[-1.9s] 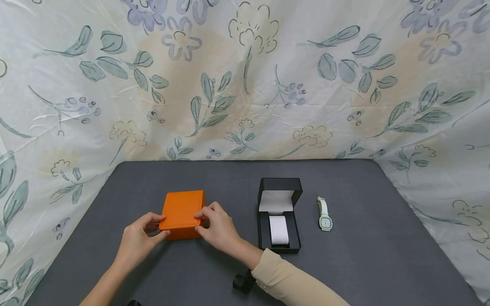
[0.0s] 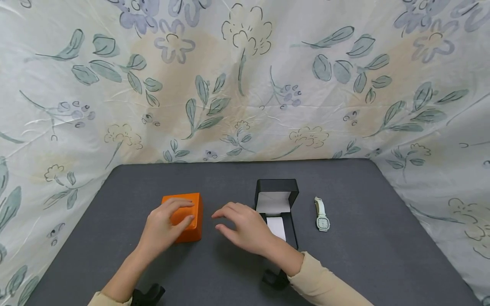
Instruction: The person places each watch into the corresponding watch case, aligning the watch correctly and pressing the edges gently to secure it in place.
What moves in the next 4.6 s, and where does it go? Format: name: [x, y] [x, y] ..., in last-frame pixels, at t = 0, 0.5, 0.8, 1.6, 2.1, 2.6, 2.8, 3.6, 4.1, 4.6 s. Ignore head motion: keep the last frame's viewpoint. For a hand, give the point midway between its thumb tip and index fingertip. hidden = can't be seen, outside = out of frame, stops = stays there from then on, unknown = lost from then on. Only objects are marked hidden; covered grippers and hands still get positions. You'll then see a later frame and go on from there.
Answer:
left hand: [194, 213] [225, 216] [246, 222] [275, 228] [281, 230] stops
right hand: [215, 224] [247, 207] [278, 195] [319, 197] [327, 209] [329, 217] [329, 219] [327, 222] [327, 222] [328, 217]

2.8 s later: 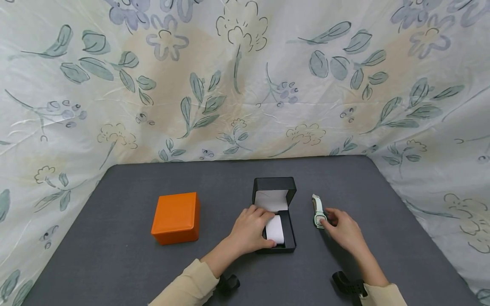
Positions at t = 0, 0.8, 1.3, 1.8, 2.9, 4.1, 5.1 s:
mint green wristwatch: [319, 218] [318, 219] [319, 218] [320, 215] [321, 195] [287, 187] [251, 204]
white watch cushion: [274, 229] [275, 228] [275, 228] [276, 228] [263, 223] [238, 214] [236, 213]
left hand: [276, 230] [276, 228] [277, 228] [278, 228] [266, 224] [240, 214] [239, 211]
right hand: [326, 217] [325, 219] [324, 220] [326, 214] [327, 198] [292, 188] [253, 202]

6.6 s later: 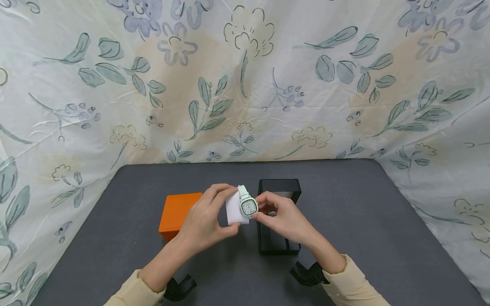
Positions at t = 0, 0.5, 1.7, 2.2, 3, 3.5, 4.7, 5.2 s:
mint green wristwatch: [248, 207] [247, 205] [246, 205] [246, 204] [245, 204] [245, 205] [254, 214] [254, 216]
left hand: [238, 208] [237, 207] [237, 205] [237, 205] [236, 205] [238, 205] [242, 214] [240, 218]

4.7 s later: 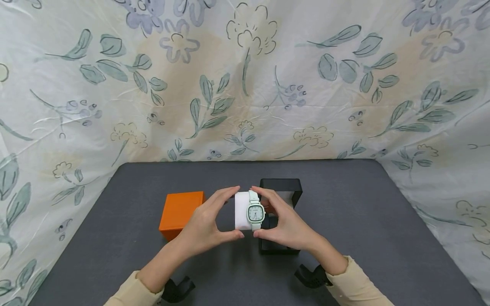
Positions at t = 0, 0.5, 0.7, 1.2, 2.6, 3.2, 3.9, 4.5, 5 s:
white watch cushion: [244, 211] [244, 213] [245, 213] [247, 214] [246, 217] [248, 217] [250, 218] stops

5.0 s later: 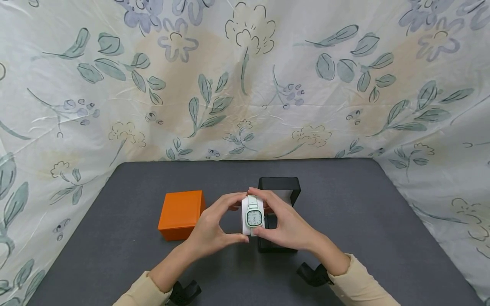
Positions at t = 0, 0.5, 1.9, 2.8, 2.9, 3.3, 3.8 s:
mint green wristwatch: [254, 218] [253, 217] [271, 221] [279, 221] stops
white watch cushion: [251, 216] [252, 216] [270, 222] [279, 224] stops
left hand: [248, 218] [249, 218] [268, 224] [277, 225] stops
right hand: [253, 211] [260, 216] [277, 223] [285, 224] stops

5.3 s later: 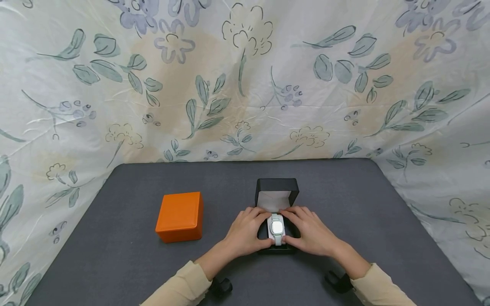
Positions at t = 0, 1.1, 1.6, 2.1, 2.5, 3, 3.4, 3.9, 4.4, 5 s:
black hinged watch box: [277, 216] [277, 216] [277, 216] [277, 215] [276, 216] [277, 220] [277, 222] [277, 225] stops
left hand: [274, 229] [257, 188] [264, 181] [264, 186] [265, 189] [267, 199] [269, 207] [269, 220] [269, 231] [268, 238]
right hand: [282, 226] [303, 183] [294, 181] [294, 186] [294, 190] [295, 200] [295, 208] [297, 222] [296, 234] [296, 241]

